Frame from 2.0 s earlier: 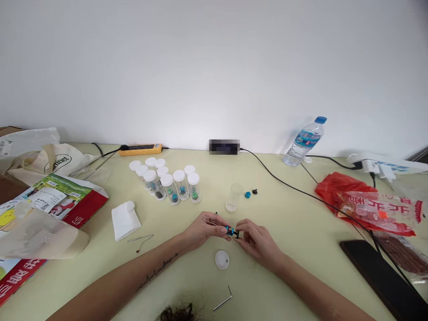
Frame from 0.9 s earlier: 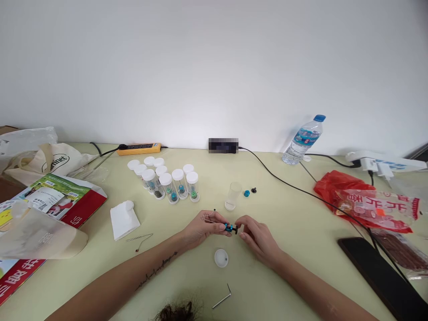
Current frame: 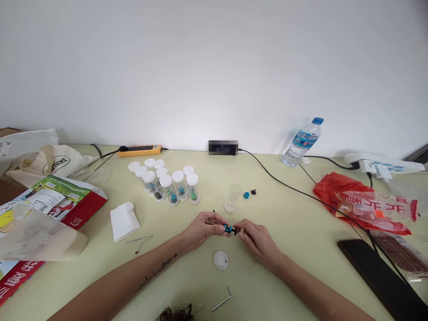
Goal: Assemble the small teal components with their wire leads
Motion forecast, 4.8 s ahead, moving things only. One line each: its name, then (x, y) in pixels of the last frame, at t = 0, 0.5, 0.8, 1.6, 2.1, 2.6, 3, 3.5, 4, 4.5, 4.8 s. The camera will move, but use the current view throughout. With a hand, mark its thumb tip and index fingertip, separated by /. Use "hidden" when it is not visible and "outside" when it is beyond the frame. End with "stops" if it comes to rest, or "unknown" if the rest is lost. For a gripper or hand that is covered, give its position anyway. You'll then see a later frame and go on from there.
right hand: (241, 233)/(234, 231) (237, 236)/(235, 234) (238, 235)/(239, 241) (237, 237)/(235, 234) (238, 238)/(236, 235) (237, 238)/(237, 237) (237, 238)/(238, 240) (237, 237)/(238, 239) (238, 236)/(237, 238) (237, 237)/(237, 237) (237, 237)/(235, 234)

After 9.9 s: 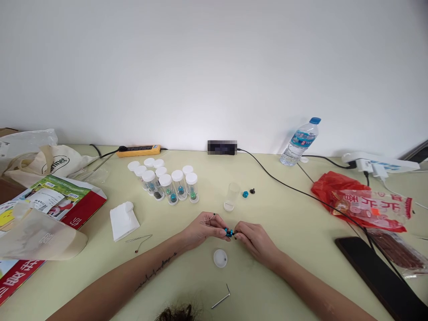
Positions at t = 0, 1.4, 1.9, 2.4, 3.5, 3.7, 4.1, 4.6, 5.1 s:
teal and black component with wire leads: (229, 233) (229, 232) (228, 231) (229, 230) (229, 232) (230, 232) (230, 226) (227, 223) (227, 224)
left hand: (226, 233)/(227, 229) (224, 233)/(226, 229) (224, 230)/(225, 227) (224, 231)/(225, 227) (224, 233)/(226, 228) (226, 235)/(227, 228) (225, 229)/(226, 223) stops
right hand: (238, 233)/(238, 239) (237, 235)/(238, 239) (237, 235)/(233, 231) (236, 236)/(234, 233) (236, 234)/(237, 236) (236, 233)/(238, 241) (236, 218)/(239, 236) (233, 228)/(233, 221) (234, 225)/(234, 231)

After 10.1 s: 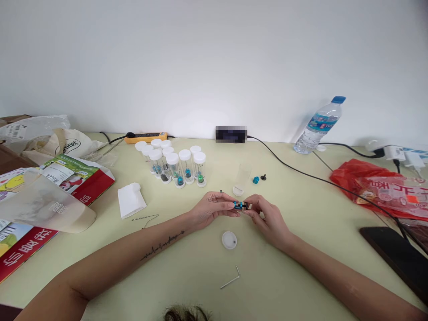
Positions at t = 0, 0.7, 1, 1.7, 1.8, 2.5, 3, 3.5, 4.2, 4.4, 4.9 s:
right hand: (247, 209)/(245, 206) (246, 209)/(245, 208) (247, 208)/(245, 210) (246, 207)/(246, 210) (246, 208)/(245, 206) (246, 209)/(244, 205) (246, 210)/(244, 207) (247, 208)/(249, 220) (245, 211)/(245, 209) (244, 211)/(245, 213) (246, 210)/(244, 206)

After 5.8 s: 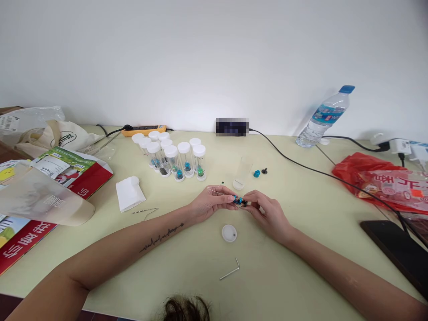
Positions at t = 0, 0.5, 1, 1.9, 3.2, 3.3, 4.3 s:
right hand: (247, 204)/(244, 203) (245, 205)/(245, 205) (246, 203)/(244, 203) (246, 204)/(244, 201) (246, 203)/(247, 209) (246, 204)/(246, 207) (247, 203)/(249, 213)

